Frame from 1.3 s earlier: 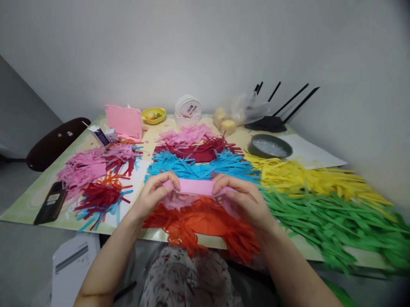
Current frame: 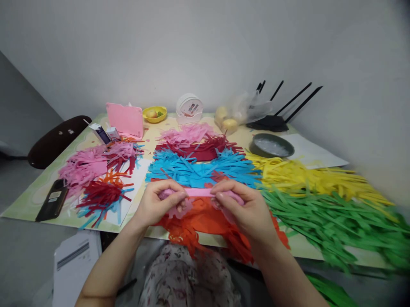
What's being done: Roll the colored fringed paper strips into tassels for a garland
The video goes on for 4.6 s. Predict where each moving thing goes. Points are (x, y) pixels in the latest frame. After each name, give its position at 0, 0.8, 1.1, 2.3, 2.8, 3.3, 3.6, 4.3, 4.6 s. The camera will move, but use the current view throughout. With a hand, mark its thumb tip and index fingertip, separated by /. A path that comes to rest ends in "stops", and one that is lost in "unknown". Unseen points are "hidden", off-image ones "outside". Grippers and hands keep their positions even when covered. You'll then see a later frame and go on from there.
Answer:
pink fringed paper strip: (197, 194) (197, 194) (196, 193) (204, 213) (213, 167) (191, 155) (191, 156) (188, 180) (179, 189)
left hand: (185, 193)/(185, 197) (185, 191)/(191, 190) (183, 191)/(185, 195) (191, 196)/(198, 195) (214, 160)/(215, 157) (186, 135)/(188, 137) (188, 140)/(188, 142) (195, 170)/(195, 173) (187, 182)/(190, 184)
right hand: (214, 193)/(208, 194) (211, 192)/(207, 190) (211, 193)/(205, 197) (195, 206)/(192, 205) (212, 160)/(210, 158) (263, 132)/(266, 130) (261, 137)/(263, 136) (203, 168)/(201, 170) (193, 180)/(193, 182)

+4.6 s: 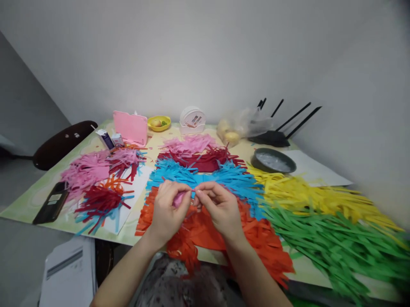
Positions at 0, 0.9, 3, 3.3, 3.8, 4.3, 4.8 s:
pink fringed paper strip: (181, 200) (184, 208) hidden hidden hidden hidden hidden
left hand: (190, 193)/(193, 195) (186, 199)/(184, 203) unknown
right hand: (195, 191)/(195, 193) (190, 201)/(188, 201) (338, 199)/(330, 196) (324, 193)/(325, 189) (333, 196)/(326, 192) (332, 203)/(332, 199) (331, 202)/(327, 198)

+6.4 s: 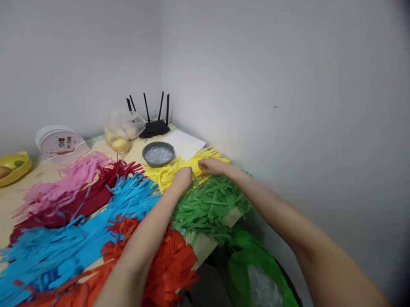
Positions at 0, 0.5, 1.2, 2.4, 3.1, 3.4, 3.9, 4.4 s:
yellow fringed paper strip: hidden (187, 173) (178, 166) (54, 303) outside outside (66, 262) (99, 166)
yellow fringed paper strip: hidden (188, 176) (178, 175) (73, 298) (66, 306) outside (93, 285) (85, 300)
left hand: (191, 174)/(190, 174) (183, 160)/(184, 160) (159, 140)/(162, 140) outside outside outside outside outside
right hand: (198, 172)/(200, 169) (196, 179)/(196, 174) (191, 167)/(193, 165) (82, 299)/(88, 299) outside outside (92, 222)/(102, 221) (89, 156)/(102, 149)

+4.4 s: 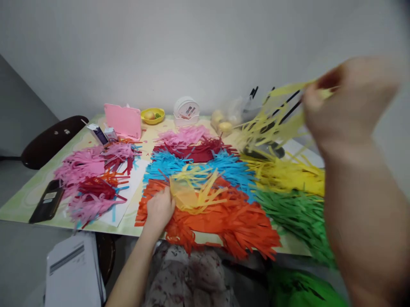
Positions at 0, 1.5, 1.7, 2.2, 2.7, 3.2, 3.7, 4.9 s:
yellow fringed paper strip: (282, 109) (196, 174) (199, 175) (202, 175) (195, 179) (200, 181) (195, 180) (195, 182)
left hand: (172, 196)/(170, 191) (167, 170)/(177, 176) (169, 185)/(182, 179) (184, 175)/(173, 182) (184, 180)/(174, 184) (173, 177)/(179, 177) (175, 178)/(170, 185) (176, 180)/(176, 186)
right hand: (296, 96)/(296, 97) (228, 169)/(217, 178) (230, 167)/(221, 180) (233, 172)/(210, 157) (207, 179)/(218, 183) (222, 178)/(216, 177) (223, 183)/(217, 189) (214, 181)/(212, 186)

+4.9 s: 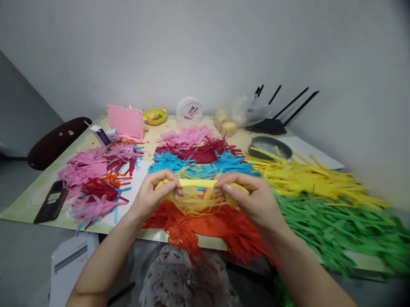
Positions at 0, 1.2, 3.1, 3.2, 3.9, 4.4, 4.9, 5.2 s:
yellow fringed paper strip: (197, 185) (198, 189) (182, 158) (181, 159) (182, 165) (180, 186) (183, 188) (185, 189)
left hand: (178, 183)/(178, 189) (181, 193)/(191, 199) (173, 139)/(173, 144) (173, 141)/(170, 144) (182, 151)/(182, 153) (183, 181)/(184, 184) (182, 192)/(186, 194) (186, 194)/(188, 196)
right hand: (218, 185)/(215, 189) (215, 184)/(214, 189) (262, 124)/(265, 122) (264, 133)/(268, 130) (241, 135)/(240, 136) (188, 181)/(188, 181) (188, 188)/(187, 192) (189, 189)/(188, 193)

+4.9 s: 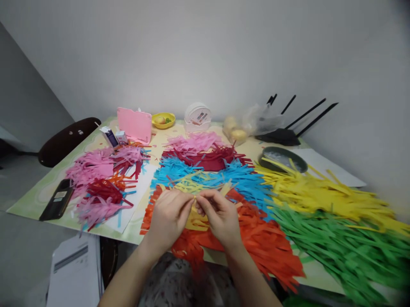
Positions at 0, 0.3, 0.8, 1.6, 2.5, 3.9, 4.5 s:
yellow fringed paper strip: (193, 197) (195, 199) (193, 200) (192, 201) (189, 205) (183, 207) (152, 182)
left hand: (192, 201)/(195, 203) (196, 204)/(198, 206) (194, 202)/(196, 205) (192, 205)/(193, 206) (192, 209)/(192, 204) (185, 205)/(186, 204) unknown
right hand: (198, 197)/(196, 201) (199, 199)/(198, 203) (198, 198)/(197, 201) (197, 200)/(197, 202) (195, 205)/(195, 207) (200, 203)/(199, 205) (198, 209)/(198, 203)

